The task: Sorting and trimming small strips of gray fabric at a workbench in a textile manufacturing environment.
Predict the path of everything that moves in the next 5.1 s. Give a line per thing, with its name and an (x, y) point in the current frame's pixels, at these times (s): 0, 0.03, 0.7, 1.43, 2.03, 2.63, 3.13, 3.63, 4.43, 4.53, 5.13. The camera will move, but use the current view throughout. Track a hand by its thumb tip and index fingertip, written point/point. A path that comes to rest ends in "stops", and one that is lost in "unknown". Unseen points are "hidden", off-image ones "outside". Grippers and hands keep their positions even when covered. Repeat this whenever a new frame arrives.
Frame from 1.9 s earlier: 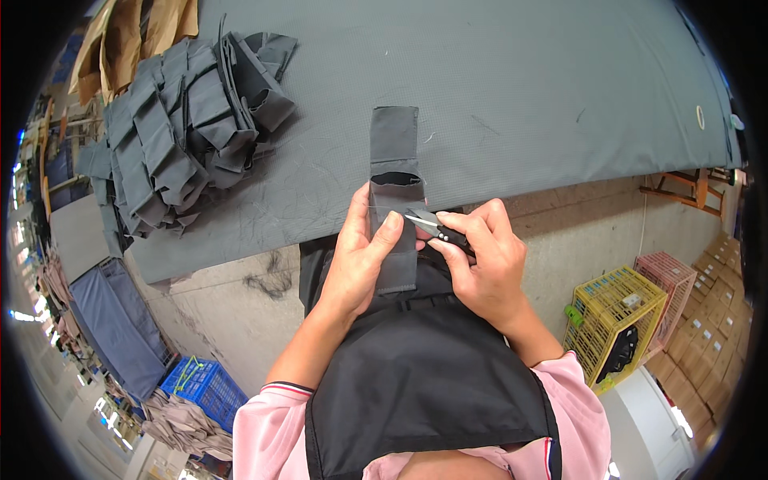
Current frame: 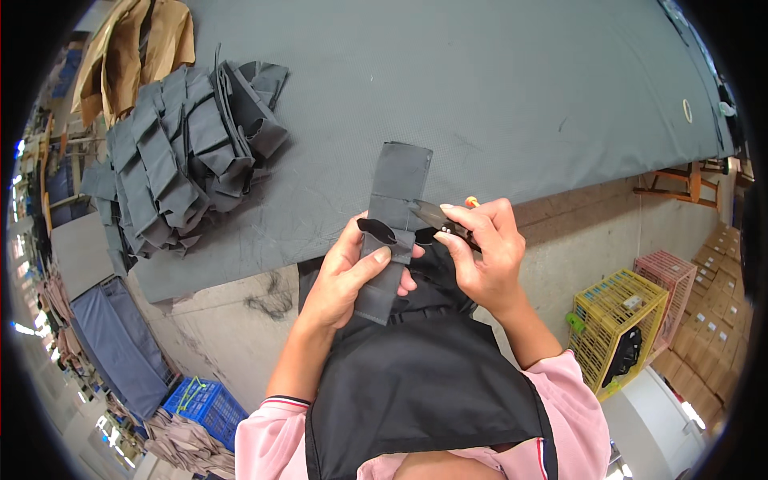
gray fabric strip with sewn loops: (392, 228) (392, 230) (401, 232) (408, 235) (408, 234) (409, 240) (408, 236) (344, 201) stops
black thread snips with orange cord: (448, 223) (447, 223) (436, 223) (429, 219) (431, 222) (431, 225) (427, 219) (442, 244) (406, 275) (411, 276) (414, 278)
left hand: (389, 249)/(393, 216) (390, 250)/(394, 218) (399, 255)/(385, 203) (410, 260)/(393, 208) (412, 260)/(392, 208) (415, 265)/(392, 215) (410, 262)/(390, 211) (332, 190)/(349, 183) (322, 184)/(340, 181) (323, 182)/(340, 181) (331, 184)/(342, 184)
right hand: (441, 231)/(450, 209) (440, 230)/(448, 207) (431, 228)/(436, 206) (434, 227)/(431, 204) (441, 234)/(434, 212) (429, 232)/(434, 208) (426, 222)/(430, 206) (437, 254)/(439, 234) (415, 285)/(409, 268) stops

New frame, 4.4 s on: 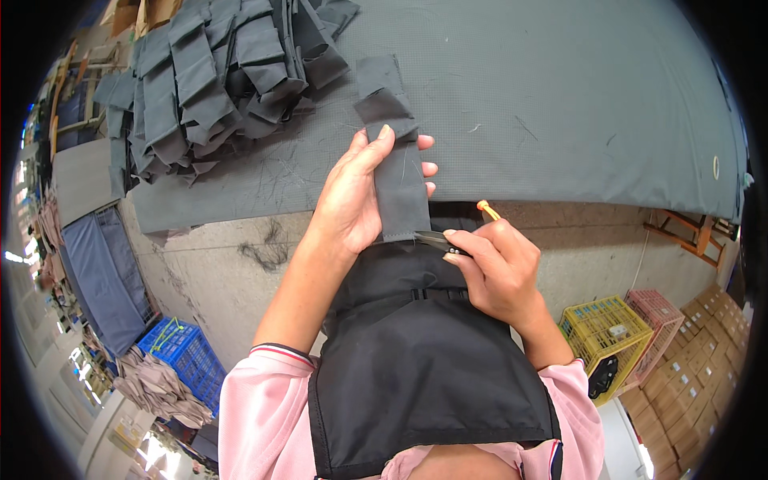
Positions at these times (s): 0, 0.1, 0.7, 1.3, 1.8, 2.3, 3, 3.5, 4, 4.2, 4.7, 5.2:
gray fabric strip with sewn loops: (395, 154) (394, 153) (400, 156) (413, 151) (420, 153) (406, 161) (414, 156) (417, 165) (415, 160) stops
black thread snips with orange cord: (449, 244) (453, 246) (458, 248) (431, 246) (442, 247) (422, 302) (462, 230) (469, 232) (466, 227) (462, 229) (462, 247) (432, 226)
left hand: (382, 126)/(399, 130) (384, 124)/(399, 130) (392, 129)/(400, 133) (410, 133)/(410, 124) (416, 135)/(419, 128) (402, 122)/(405, 116) (417, 132)/(402, 109) (419, 142)/(413, 121) (418, 135)/(408, 111) (421, 135)/(409, 109) (421, 138)/(410, 116) (408, 131)/(419, 122)
right hand: (453, 257)/(456, 236) (456, 257)/(460, 236) (457, 255)/(460, 237) (437, 257)/(434, 233) (445, 258)/(448, 237) (436, 274)/(433, 270) (457, 239)/(466, 212) (465, 241)/(470, 221) (461, 235)/(469, 214) (456, 237)/(464, 213) (461, 253)/(467, 227) (438, 237)/(444, 221)

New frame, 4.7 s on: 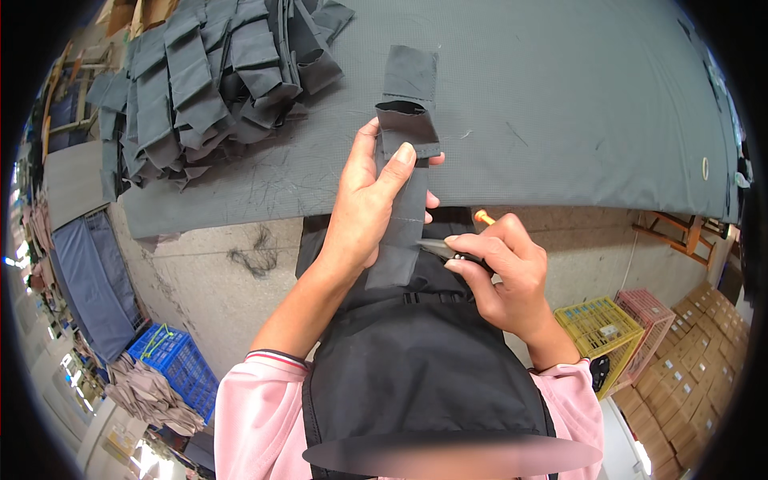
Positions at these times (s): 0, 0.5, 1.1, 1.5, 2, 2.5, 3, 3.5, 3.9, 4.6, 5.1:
gray fabric strip with sewn loops: (410, 167) (410, 164) (423, 209) (432, 211) (404, 224) (409, 253) (415, 280) (403, 290) (416, 281) (412, 228) (410, 211)
black thread snips with orange cord: (455, 252) (424, 232) (455, 197) (492, 152) (465, 238) (470, 265) (450, 296) (450, 305) (455, 294) (492, 269) (452, 263)
left hand: (414, 144)/(402, 122) (401, 137)/(412, 128) (421, 237)/(400, 151) (444, 245)/(432, 227) (423, 261)/(412, 194) (425, 303)/(418, 222) (427, 333)/(427, 249) (416, 339)/(417, 257) (427, 334)/(431, 263) (426, 198)/(435, 181) (389, 131)/(390, 116)
right hand: (453, 257)/(459, 232) (430, 242)/(436, 226) (444, 196)/(443, 167) (464, 148)/(459, 155) (456, 247)/(471, 221) (458, 268)/(470, 253) (440, 299)/(462, 293) (440, 308)/(460, 302) (443, 299)/(463, 290) (456, 272)/(474, 252) (429, 254)/(426, 238)

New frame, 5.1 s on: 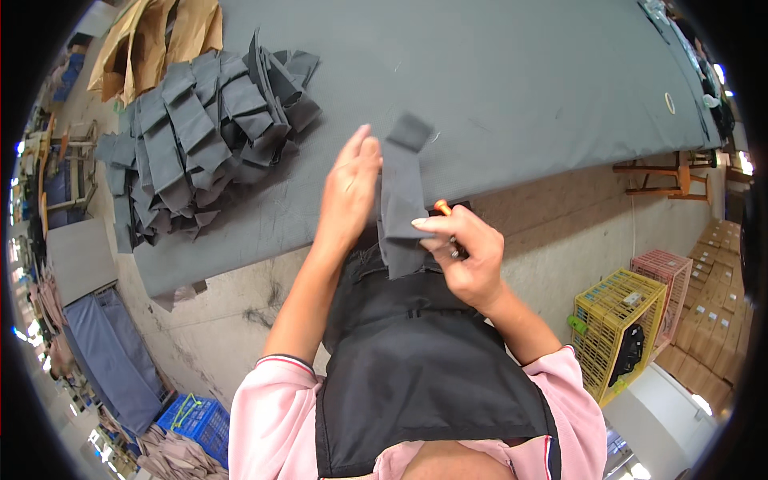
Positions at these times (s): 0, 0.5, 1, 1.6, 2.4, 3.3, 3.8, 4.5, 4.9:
gray fabric strip with sewn loops: (402, 204) (405, 215) (410, 224) (408, 221) (396, 209) (396, 207) (404, 212) (409, 216) (409, 218)
black thread snips with orange cord: (449, 240) (450, 213) (446, 213) (434, 219) (434, 223) (444, 220) (439, 225) (442, 235) (430, 235)
left hand: (371, 145)/(370, 137) (405, 215)/(402, 207) (407, 210)/(401, 215) (413, 222)/(402, 218) (392, 188)/(389, 200) (389, 177)/(391, 191) (399, 182)/(378, 209) (404, 187)/(375, 214) (405, 189)/(375, 217)
right hand: (428, 239)/(420, 221) (425, 216)/(433, 205) (440, 221)/(449, 200) (432, 229)/(440, 204) (432, 229)/(416, 190) (437, 232)/(443, 210) (441, 241)/(443, 218) (442, 250)/(451, 232) (432, 247)/(439, 229)

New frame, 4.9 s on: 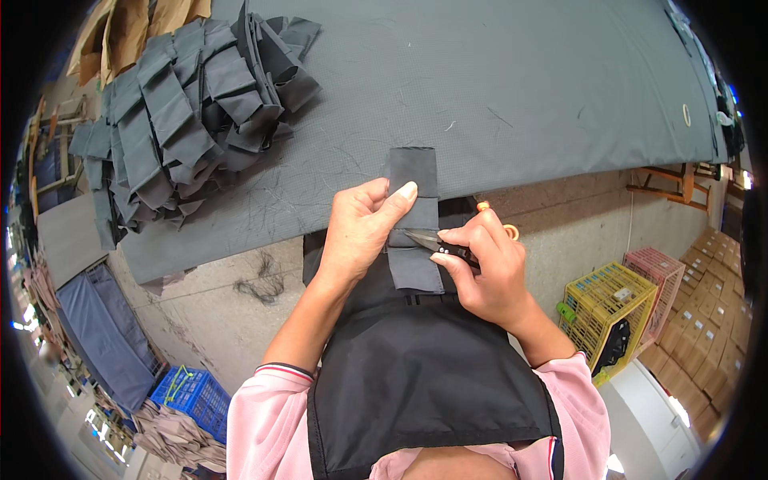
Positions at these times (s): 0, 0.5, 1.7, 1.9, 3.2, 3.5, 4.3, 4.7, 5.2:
gray fabric strip with sewn loops: (415, 220) (407, 213) (359, 160) (373, 153) (405, 136) (469, 190) (301, 43) (275, 32) (275, 32)
black thread snips with orange cord: (440, 246) (471, 244) (514, 103) (452, 165) (538, 83) stops
left hand: (412, 185)/(377, 215) (396, 168)/(381, 199) (313, 140)/(330, 132) (323, 135)/(340, 131) (370, 114)/(375, 104) (437, 200)/(452, 187) (245, 303)/(226, 292) (222, 250)/(198, 235) (254, 336)/(248, 317)
right hand: (439, 253)/(449, 237) (459, 253)/(473, 234) (487, 101)/(480, 93) (427, 165)/(424, 144) (538, 281)/(536, 281) (489, 135)/(450, 120) (326, 30)/(348, 7) (290, 192)/(291, 153) (411, 127)/(445, 109)

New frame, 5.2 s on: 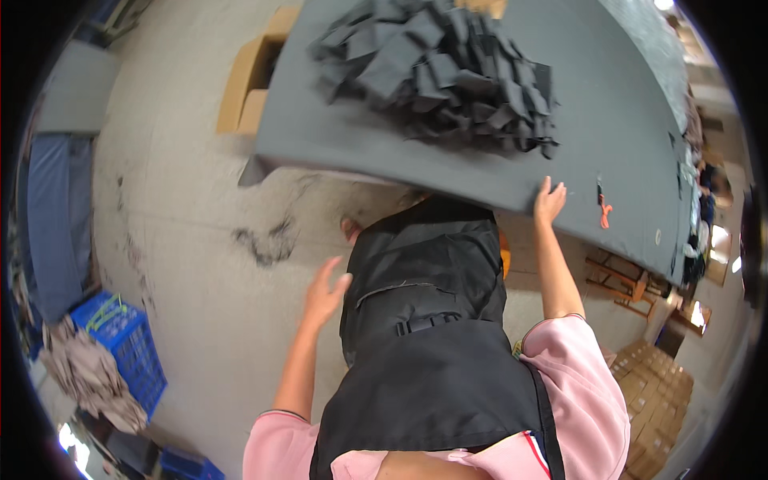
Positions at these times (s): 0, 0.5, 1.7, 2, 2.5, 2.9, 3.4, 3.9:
gray fabric strip with sewn loops: (546, 106) (546, 106) (546, 106) (546, 106) (577, 119) stops
pile of gray fabric strips: (438, 78) (438, 78) (438, 78) (437, 68) (492, 91) (503, 90) stops
small stack of gray fabric strips: (392, 66) (392, 66) (392, 66) (388, 76) (455, 100) (484, 93) (478, 85) (386, 72)
left hand: (349, 281)/(340, 262) (371, 332)/(373, 313) (357, 53)/(348, 15) (370, 67)/(341, 27) (446, 76)/(421, 36) (383, 78)/(380, 51) (439, 94)/(448, 80) (322, 65)/(327, 66)
right hand: (540, 179)/(555, 178) (381, 310)/(371, 300) (419, 78)/(424, 55) (499, 93)/(536, 84) (538, 116)/(556, 118) (520, 100)/(532, 83) (473, 87)/(513, 77) (391, 101)/(407, 79)

